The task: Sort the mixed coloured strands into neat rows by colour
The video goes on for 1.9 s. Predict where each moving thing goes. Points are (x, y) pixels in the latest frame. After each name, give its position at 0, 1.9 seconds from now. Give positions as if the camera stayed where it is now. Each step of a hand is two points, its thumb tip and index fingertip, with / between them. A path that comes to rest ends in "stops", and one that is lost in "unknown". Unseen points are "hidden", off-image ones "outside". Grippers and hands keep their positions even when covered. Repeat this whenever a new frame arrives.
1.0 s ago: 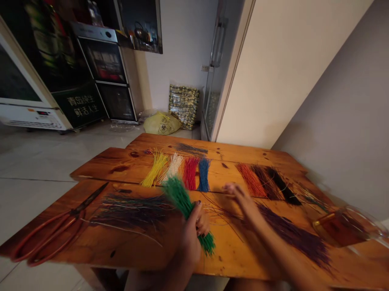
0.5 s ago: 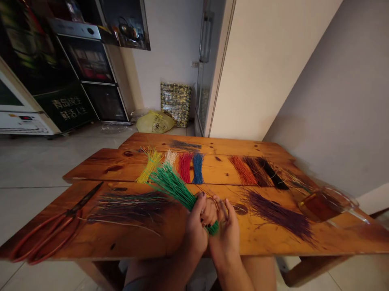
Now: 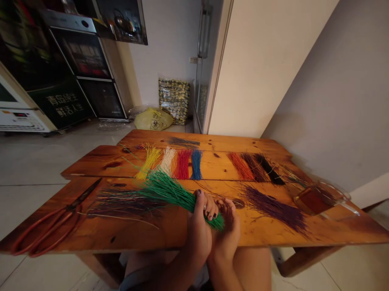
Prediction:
bundle of green strands: (181, 197) (263, 208)
left hand: (203, 189)/(205, 211) (208, 206)/(212, 214)

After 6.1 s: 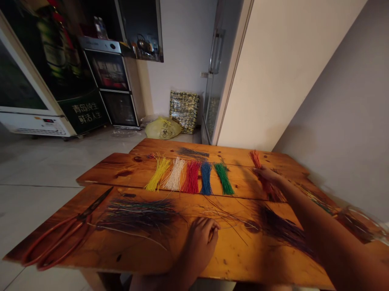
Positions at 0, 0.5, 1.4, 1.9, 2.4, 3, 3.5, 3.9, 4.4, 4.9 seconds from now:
bundle of orange strands: hidden (258, 177) (258, 177) (245, 183) (250, 180) (262, 173) (263, 187) (311, 190) (248, 223) (262, 210)
left hand: (214, 231)/(219, 233) (214, 231)/(220, 234) (214, 231)/(219, 233) (214, 231)/(219, 233) (214, 231)/(219, 233) (210, 217)/(214, 214) (211, 205)/(216, 203) (213, 209)/(214, 211) (230, 231)/(232, 236) (239, 249)/(242, 256)

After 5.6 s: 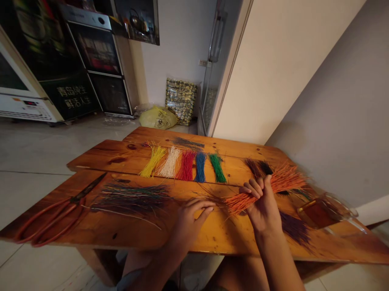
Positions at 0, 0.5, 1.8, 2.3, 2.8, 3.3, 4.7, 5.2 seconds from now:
bundle of orange strands: (263, 188) (301, 198) (240, 199) (240, 193) (259, 181) (264, 185) (292, 200) (238, 202)
left hand: (211, 209)/(215, 205) (186, 194)/(187, 194) (208, 207)/(207, 212) (209, 213)/(208, 219) (207, 218)/(207, 224) (199, 213)/(196, 214) (227, 225)/(231, 231) (231, 231)/(232, 211)
right hand: (272, 174)/(266, 191) (317, 183)/(309, 196) (231, 192)/(223, 186) (232, 185)/(227, 186) (258, 169)/(251, 183) (264, 171)/(266, 190) (279, 186)/(276, 212) (224, 195)/(225, 217)

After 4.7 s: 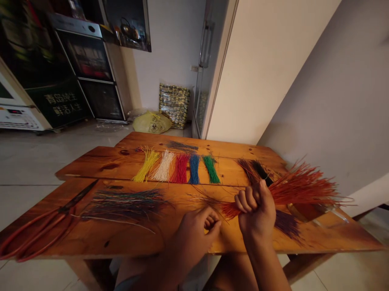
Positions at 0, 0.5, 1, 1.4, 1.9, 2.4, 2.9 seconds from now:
bundle of orange strands: (274, 194) (226, 199) (220, 212) (221, 222) (204, 217) (194, 199) (199, 199)
left hand: (218, 223)/(221, 228) (221, 228)/(222, 209) unknown
right hand: (262, 182)/(261, 206) (212, 194)/(214, 214) (207, 206)/(209, 219) (237, 177)/(244, 192) (255, 168)/(250, 171) (196, 238)/(192, 217) (199, 235)/(195, 227)

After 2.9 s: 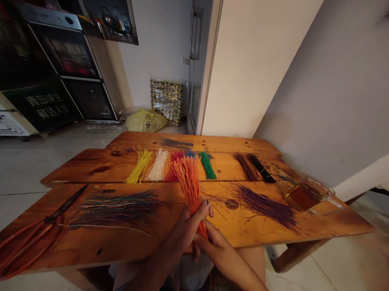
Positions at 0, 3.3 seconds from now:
bundle of orange strands: (193, 198) (236, 167)
left hand: (208, 202)/(209, 216) (238, 173)/(234, 176)

